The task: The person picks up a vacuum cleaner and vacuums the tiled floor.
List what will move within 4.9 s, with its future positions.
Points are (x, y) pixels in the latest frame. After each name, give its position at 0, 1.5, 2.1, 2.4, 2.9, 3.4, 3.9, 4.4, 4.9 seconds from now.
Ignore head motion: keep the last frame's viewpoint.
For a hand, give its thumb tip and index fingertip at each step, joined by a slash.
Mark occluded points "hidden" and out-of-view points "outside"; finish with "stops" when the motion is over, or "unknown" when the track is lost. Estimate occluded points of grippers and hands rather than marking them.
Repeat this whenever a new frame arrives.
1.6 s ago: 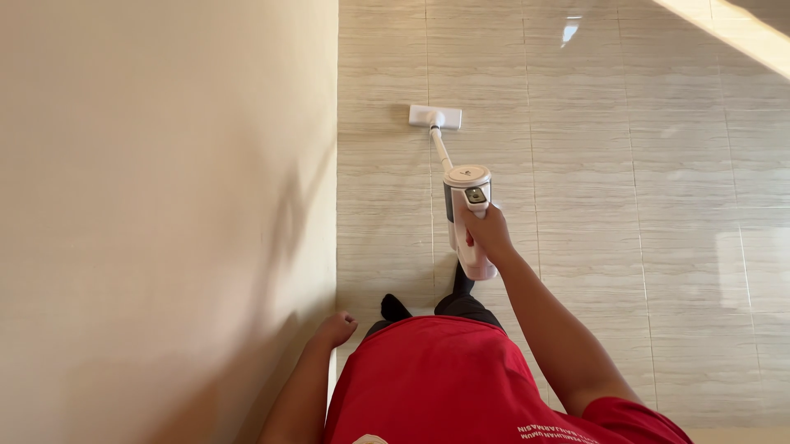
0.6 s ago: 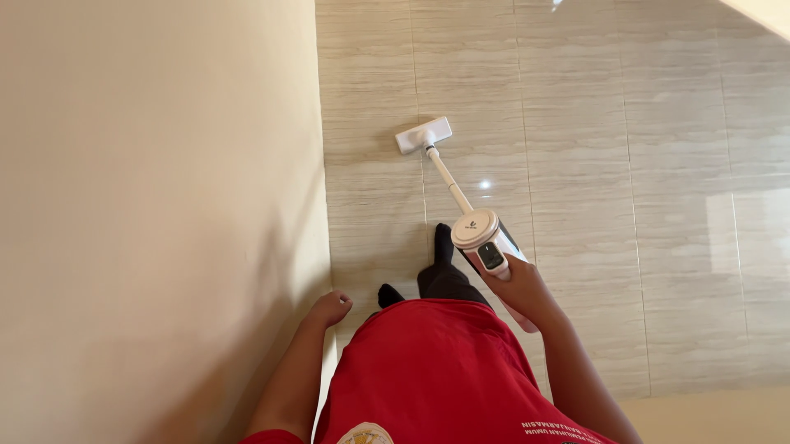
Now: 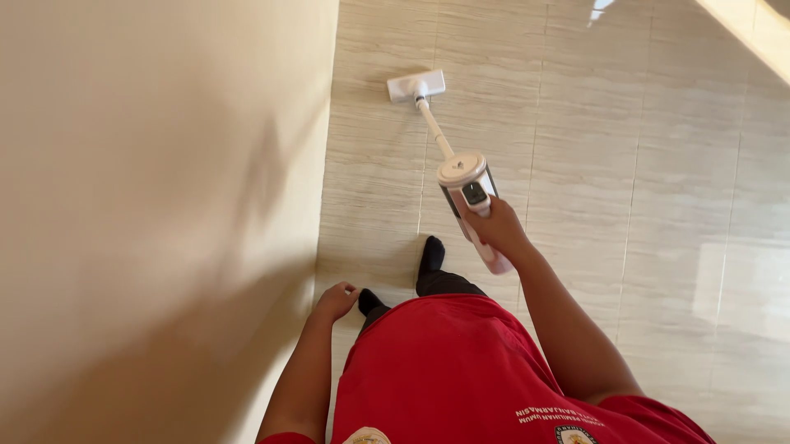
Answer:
white cordless stick vacuum cleaner: (467, 183) (489, 169) (440, 156) (467, 157) (548, 166) (531, 158) (509, 151) (472, 155) (489, 168)
left hand: (358, 292)/(353, 289) (391, 270)/(387, 269) (384, 278)/(379, 279) (384, 273)/(379, 273) (400, 249)/(395, 249) (411, 242)/(405, 242) (406, 254)/(401, 254) (402, 263)/(399, 264) (395, 270)/(391, 270)
right hand: (465, 214)/(470, 214) (508, 203)/(506, 201) (460, 189)/(458, 186) (491, 190)/(484, 187) (570, 204)/(561, 201) (542, 192)/(546, 193) (524, 182)/(531, 182) (492, 185)/(490, 182) (508, 202)/(504, 197)

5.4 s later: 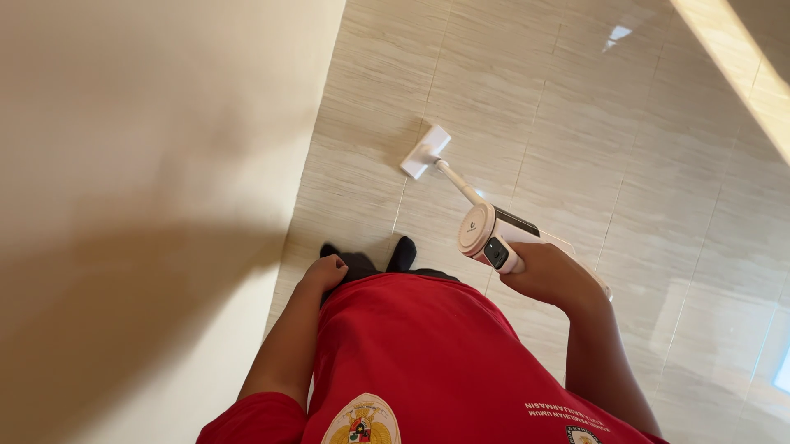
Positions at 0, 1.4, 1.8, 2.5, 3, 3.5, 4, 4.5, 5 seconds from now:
white cordless stick vacuum cleaner: (491, 231) (333, 259) (345, 266) (386, 352) (411, 312) (426, 221) (403, 258) (397, 314) (433, 231)
left hand: (346, 267)/(343, 265) (268, 327)/(267, 321) (270, 331)/(269, 325) (281, 328)/(279, 321) (285, 328)/(283, 323) (288, 319)/(286, 314) (280, 316)/(278, 310) (284, 305)/(283, 299) (293, 301)/(290, 296)
right hand: (510, 274)/(505, 267) (330, 301)/(338, 293) (343, 304)/(350, 294) (384, 388)/(395, 392) (419, 326)/(419, 339) (427, 232)/(428, 241) (393, 286)/(398, 290) (388, 336)/(395, 353) (428, 250)/(433, 262)

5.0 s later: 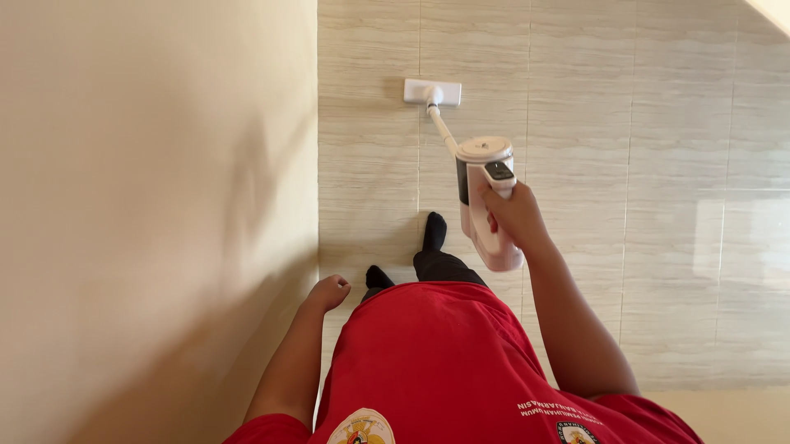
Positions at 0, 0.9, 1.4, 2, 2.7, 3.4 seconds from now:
white cordless stick vacuum cleaner: (481, 169) (522, 141) (557, 138) (485, 107) (447, 110) (560, 115)
left hand: (351, 286)/(346, 284) (389, 238)/(384, 239) (405, 224)/(399, 226) (407, 234)/(403, 235) (398, 247)/(395, 248) (409, 222)/(404, 223)
right hand: (481, 188)/(488, 199) (524, 179)/(527, 175) (582, 175)/(579, 173) (511, 133)/(505, 134) (476, 137)/(470, 137) (601, 138)/(584, 138)

